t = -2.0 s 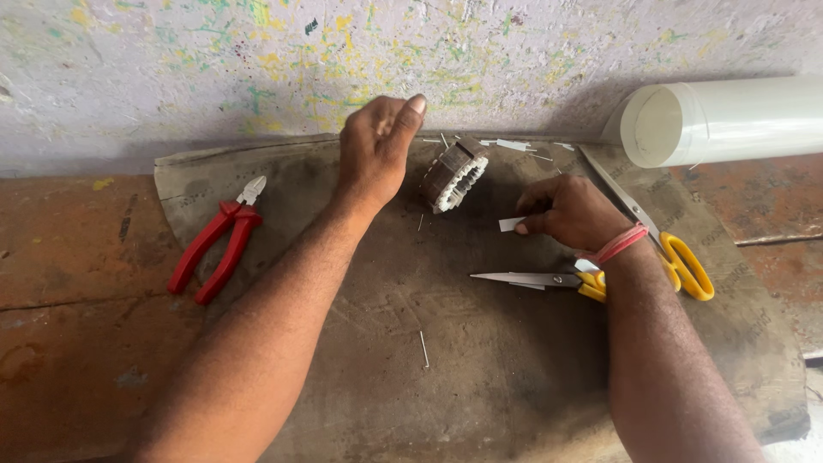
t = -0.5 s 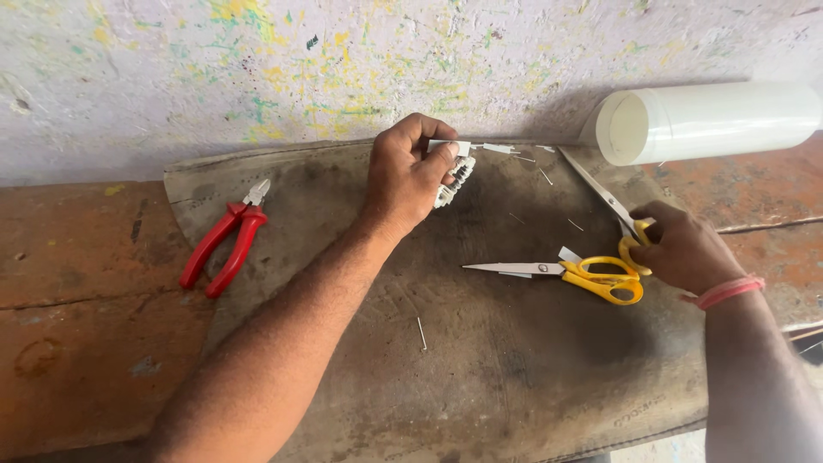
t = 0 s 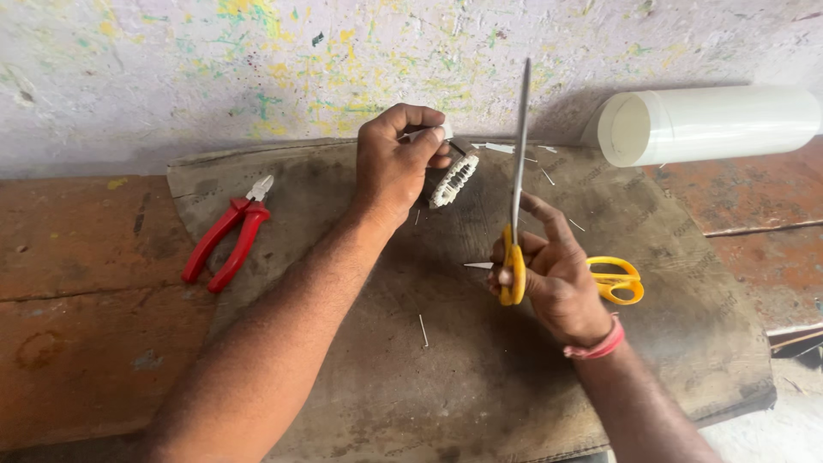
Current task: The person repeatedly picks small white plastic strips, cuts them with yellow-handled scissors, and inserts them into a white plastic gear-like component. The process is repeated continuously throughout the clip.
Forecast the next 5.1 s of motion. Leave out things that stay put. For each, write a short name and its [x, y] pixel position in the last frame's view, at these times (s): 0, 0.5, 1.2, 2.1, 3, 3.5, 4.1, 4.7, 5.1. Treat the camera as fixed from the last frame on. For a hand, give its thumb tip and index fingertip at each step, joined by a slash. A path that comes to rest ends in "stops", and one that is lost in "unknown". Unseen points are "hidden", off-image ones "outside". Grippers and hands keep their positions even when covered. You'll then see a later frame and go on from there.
large yellow-handled scissors: [516, 225] [479, 241] [477, 240] [477, 242] [620, 223] [617, 216] stops
small white plastic strip: [440, 131] [437, 123] [441, 117] [441, 118] [450, 148] [470, 166] [464, 184] hidden hidden
left hand: [440, 129]/[442, 123] [432, 117]/[431, 111] [438, 117]/[437, 112] [440, 118]/[438, 113] [436, 144]/[452, 139] [464, 159]/[465, 144] [445, 137]/[433, 130] [451, 149]/[441, 161] [453, 149]/[443, 164]
right hand: [506, 273]/[519, 200] [485, 305]/[479, 219] [485, 300]/[477, 220] [483, 304]/[481, 223] [631, 228]/[632, 230] [476, 180]/[484, 168] [475, 192]/[480, 187] [463, 188]/[462, 177] [460, 197]/[453, 183]

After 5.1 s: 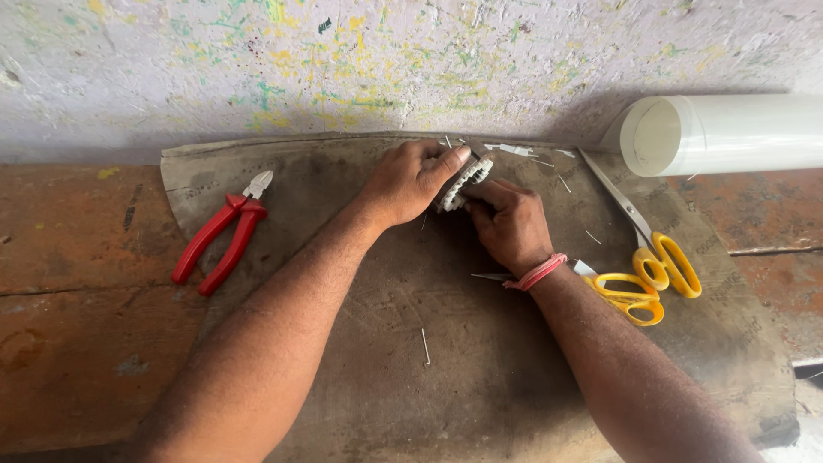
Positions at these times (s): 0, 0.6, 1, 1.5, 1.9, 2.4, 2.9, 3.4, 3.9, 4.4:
smaller yellow-handled scissors: [575, 280] [575, 280] [575, 280] [575, 280] [573, 294] [614, 239] [617, 286] stops
small white plastic strip: [585, 269] [585, 269] [585, 269] [585, 269] [585, 269] [585, 269] [561, 258] [537, 247] [513, 236] [499, 218]
small white plastic strip: [526, 290] [526, 290] [526, 290] [526, 290] [526, 290] [526, 290] [526, 290] [519, 286] [527, 256] hidden
left hand: [465, 153]/[453, 167] [462, 153]/[452, 170] [463, 152]/[451, 178] [440, 119]/[435, 133] [432, 114]/[427, 130] [431, 118]/[421, 136] [430, 123]/[420, 144] [444, 133]/[438, 139] [486, 169]/[480, 164] [521, 231]/[526, 192]
right hand: [470, 205]/[464, 190] [474, 203]/[485, 191] [470, 202]/[483, 191] [548, 174]/[556, 168] [566, 303]/[561, 272] [614, 240]/[609, 218] [572, 279]/[565, 269] [522, 293]/[527, 278] [516, 235]/[522, 230] [533, 210]/[534, 210]

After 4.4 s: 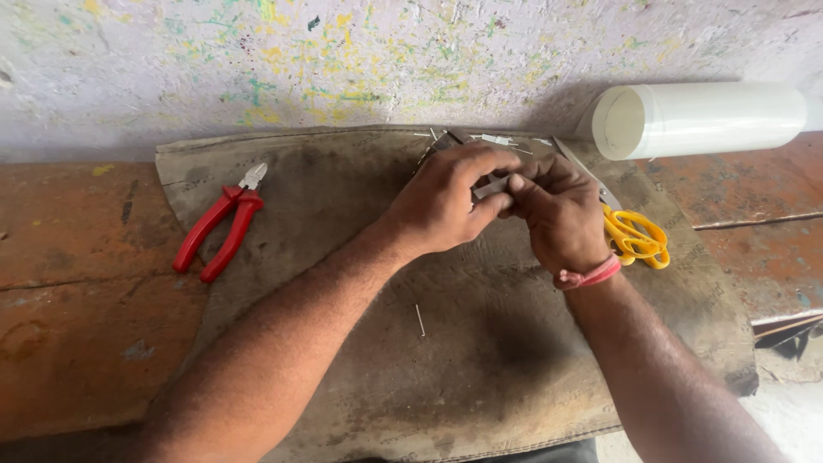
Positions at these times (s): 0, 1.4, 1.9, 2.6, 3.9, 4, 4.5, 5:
large yellow-handled scissors: [613, 206] [621, 213] [525, 231] [515, 231] [518, 234] [519, 233] [558, 221] [622, 218]
small white plastic strip: [490, 189] [475, 160] [458, 134] [485, 101] [487, 101] [488, 101] [463, 107] [481, 150]
left hand: [510, 198]/[514, 161] [481, 158]/[486, 154] [464, 129]/[461, 121] [493, 95]/[491, 86] [497, 97]/[496, 91] [496, 100]/[494, 92] [477, 104]/[472, 99] [472, 141]/[474, 130]
right hand: [520, 182]/[521, 182] [621, 239]/[634, 213] [541, 284]/[522, 221] [518, 286]/[508, 227] [514, 288]/[513, 232] [515, 288]/[514, 232] [548, 266]/[560, 219] [618, 226]/[613, 211]

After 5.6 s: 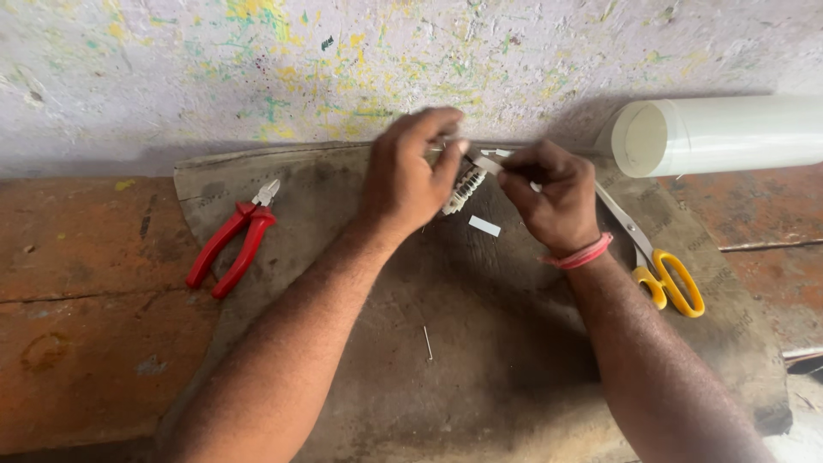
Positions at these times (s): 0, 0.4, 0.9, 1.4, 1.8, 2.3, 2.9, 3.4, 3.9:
large yellow-handled scissors: [647, 248] [647, 248] [647, 248] [647, 248] [647, 248] [647, 248] [647, 248] [642, 245] [629, 244]
small white plastic strip: [489, 165] [470, 184] hidden hidden hidden hidden hidden hidden hidden
small white plastic strip: [485, 225] [485, 225] [485, 225] [485, 225] [485, 225] [481, 222] [510, 186] [493, 172] [480, 158]
left hand: [466, 140]/[461, 118] [463, 142]/[450, 150] [473, 154]/[455, 172] [474, 156]/[452, 181] [470, 153]/[448, 173] [459, 132]/[452, 143] [523, 198]/[522, 171] [499, 177]/[495, 176] [487, 162]/[483, 140]
right hand: [501, 177]/[507, 168] [482, 195]/[485, 189] [470, 195]/[472, 184] [471, 203]/[465, 188] [477, 202]/[470, 188] [490, 227]/[497, 215] [523, 203]/[531, 195] [626, 251]/[637, 234] [640, 257]/[644, 223]

